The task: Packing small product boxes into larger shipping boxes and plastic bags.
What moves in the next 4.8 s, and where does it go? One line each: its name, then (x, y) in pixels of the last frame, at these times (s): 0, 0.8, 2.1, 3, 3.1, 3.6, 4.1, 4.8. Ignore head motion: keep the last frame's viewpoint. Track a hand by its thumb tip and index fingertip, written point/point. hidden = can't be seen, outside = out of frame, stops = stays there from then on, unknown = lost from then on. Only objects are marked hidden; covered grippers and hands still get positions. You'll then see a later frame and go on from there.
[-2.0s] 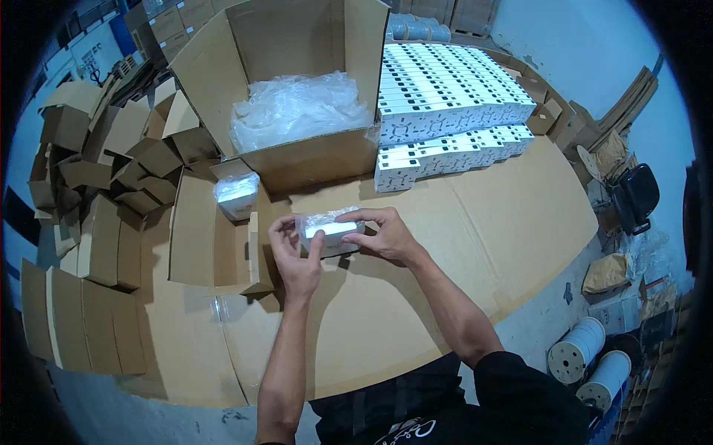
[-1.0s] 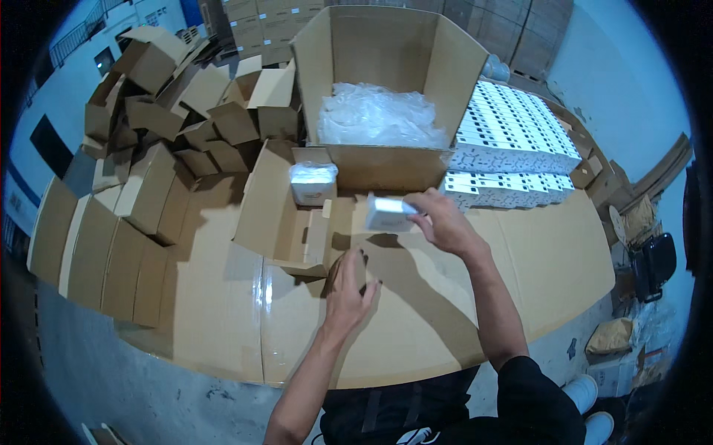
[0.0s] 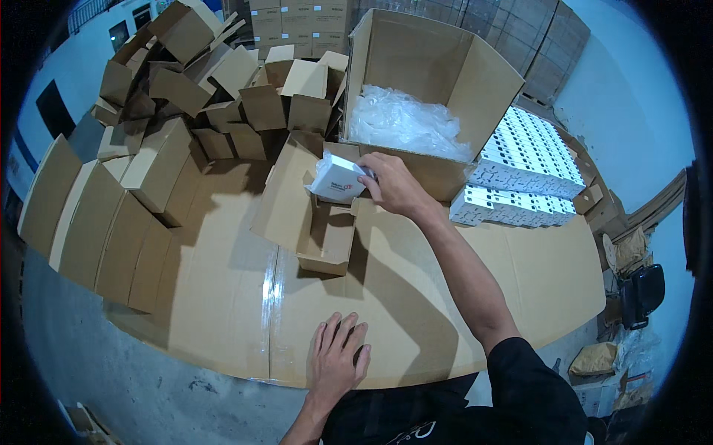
small white product box: (472, 211) (472, 211) (473, 211) (449, 223) (435, 224) (412, 212) (409, 220) (417, 219)
left hand: (366, 349)/(364, 327) (366, 349)/(364, 326) (392, 290)/(394, 268) (401, 239)/(398, 224) (398, 232)/(396, 220) (396, 225)/(390, 201) (391, 231)/(387, 207) (413, 213)/(407, 191)
right hand: (362, 177)/(360, 167) (350, 187)/(349, 176) (448, 223)/(455, 200) (456, 232)/(458, 217) (444, 232)/(445, 217) (421, 230)/(428, 220) (421, 234)/(431, 218) (433, 249)/(437, 227)

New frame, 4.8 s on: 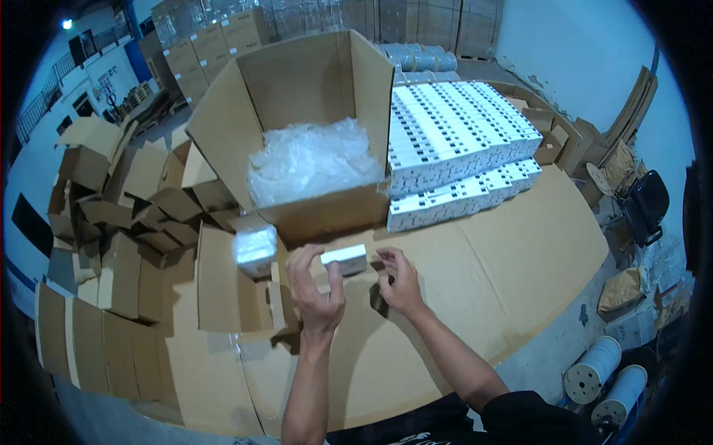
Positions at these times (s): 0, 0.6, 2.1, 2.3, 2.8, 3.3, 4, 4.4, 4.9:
clear plastic bag: hidden (332, 142) (356, 294) (360, 297) (361, 307) (356, 306) (369, 297) (358, 292) (355, 306)
left hand: (331, 262)/(314, 245) (336, 144)/(332, 124) (356, 306)/(347, 286) (352, 302)/(343, 282) (336, 309)/(338, 278) (321, 289)/(328, 285) (353, 297)/(351, 287) (341, 293)/(337, 285) (322, 287)/(327, 289)
right hand: (385, 275)/(382, 251) (382, 278)/(380, 259) (378, 292)/(376, 284) (378, 300)/(380, 297) (379, 306)/(382, 305) (382, 307)/(384, 307) (387, 274)/(380, 270) (378, 278)/(373, 279) (381, 280)/(379, 288)

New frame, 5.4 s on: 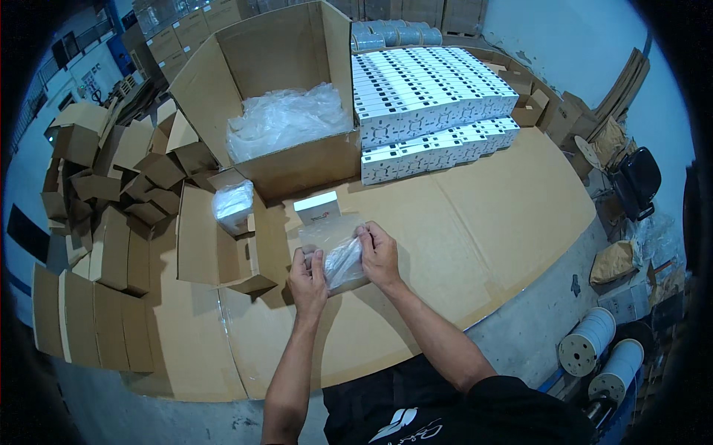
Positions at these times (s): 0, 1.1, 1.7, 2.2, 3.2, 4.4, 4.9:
small white product box: (317, 208) (317, 208) (317, 208) (317, 208) (327, 177) (317, 232) (318, 216)
clear plastic bag: (335, 253) (333, 253) (324, 253) (320, 254) (319, 246) (320, 246) (318, 220)
left hand: (317, 251)/(317, 255) (336, 263)/(321, 250) (332, 260)/(317, 252) (339, 270)/(317, 245) (335, 271)/(314, 246) (323, 256)/(313, 242) (308, 222)/(309, 218)
right hand: (359, 226)/(357, 237) (338, 228)/(337, 211) (334, 238)/(332, 230) (323, 245)/(316, 240) (345, 187)/(354, 179) (330, 212)/(334, 205) (329, 211)/(328, 208)

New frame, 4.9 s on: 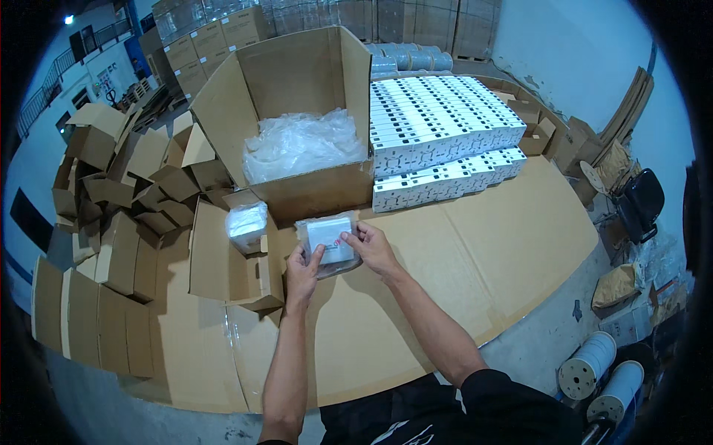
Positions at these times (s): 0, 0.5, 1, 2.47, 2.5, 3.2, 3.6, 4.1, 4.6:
small white product box: (330, 240) (333, 253) (333, 254) (332, 255) (333, 256) (332, 258) (330, 256) (252, 213) (243, 228)
clear plastic bag: (330, 244) (331, 251) (330, 252) (330, 253) (331, 253) (330, 259) (329, 257) (248, 213) (240, 227)
left hand: (319, 246)/(320, 241) (306, 241)/(316, 241) (318, 247)/(305, 235) (328, 262)/(300, 236) (329, 263)/(307, 238) (334, 261)/(328, 251) (335, 278)/(313, 255) (336, 365)/(327, 347) (330, 363)/(327, 350)
right hand: (341, 236)/(339, 233) (342, 231)/(336, 229) (342, 245)/(337, 239) (344, 257)/(338, 240) (344, 257)/(338, 241) (347, 255)/(339, 240) (348, 253)/(342, 243) (281, 216)/(276, 203) (269, 227)/(263, 215)

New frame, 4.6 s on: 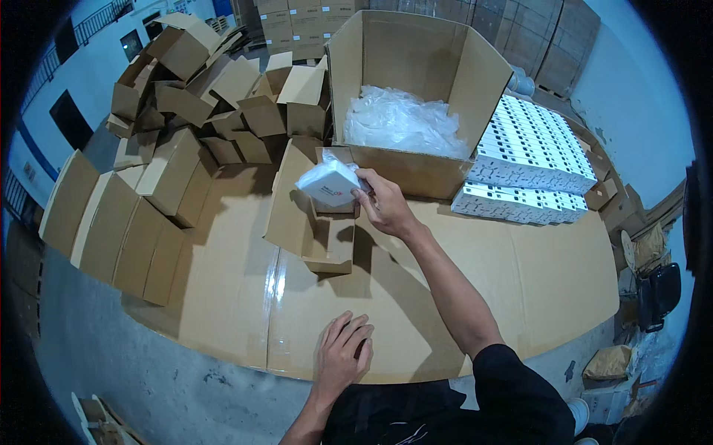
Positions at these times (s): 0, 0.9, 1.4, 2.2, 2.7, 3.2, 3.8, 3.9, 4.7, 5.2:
small white product box: (331, 185) (326, 198) (339, 198) stops
clear plastic bag: (329, 182) (325, 196) (339, 195) stops
small white product box: hidden hidden hidden (580, 211) (576, 210) (569, 220) (556, 230) (538, 228) (419, 206) (419, 216)
left hand: (368, 343)/(370, 329) (365, 342)/(368, 329) (381, 318)/(381, 292) (397, 246)/(400, 230) (395, 246)/(400, 232) (394, 246)/(398, 232) (399, 244)/(403, 229) (401, 244)/(404, 229) (393, 222)/(389, 211) (394, 229)/(390, 211)
right hand: (356, 192)/(354, 179) (334, 204)/(335, 196) (351, 207)/(355, 180) (556, 222)/(555, 216) (570, 220)/(577, 204) (568, 228)/(574, 213) (555, 237)/(561, 226) (538, 234)/(545, 222) (422, 232)/(428, 222) (424, 235)/(434, 217)

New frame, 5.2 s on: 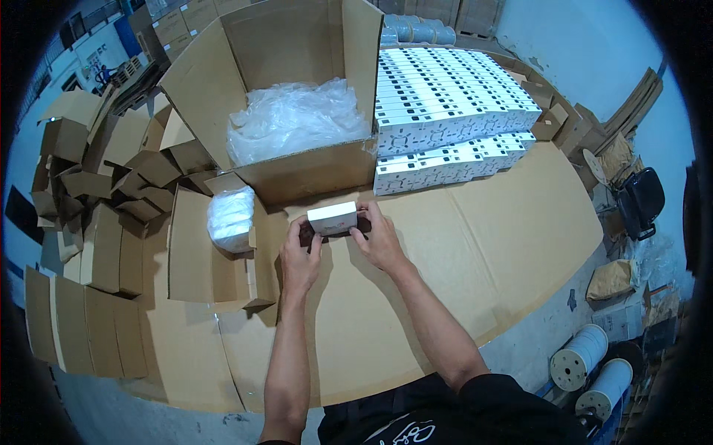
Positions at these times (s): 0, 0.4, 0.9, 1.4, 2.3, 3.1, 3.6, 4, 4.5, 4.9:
clear plastic bag: hidden hidden (254, 100) (245, 99) (337, 254) (343, 268) (334, 255) (338, 257) (353, 268) (340, 250)
left hand: (318, 235)/(309, 217) (305, 232)/(291, 215) (252, 91)/(244, 88) (241, 93)/(238, 93) (333, 251)/(328, 245) (316, 250)/(315, 248) (302, 248)/(302, 247) (296, 249)/(295, 250) (306, 249)/(315, 243) (298, 259)/(314, 245)
right hand: (354, 230)/(359, 208) (366, 232)/(358, 197) (369, 229)/(356, 203) (368, 229)/(354, 208) (341, 250)/(345, 241) (356, 249)/(355, 244) (352, 236)/(349, 236) (371, 224)/(374, 233) (361, 244)/(362, 241) (368, 233)/(368, 238)

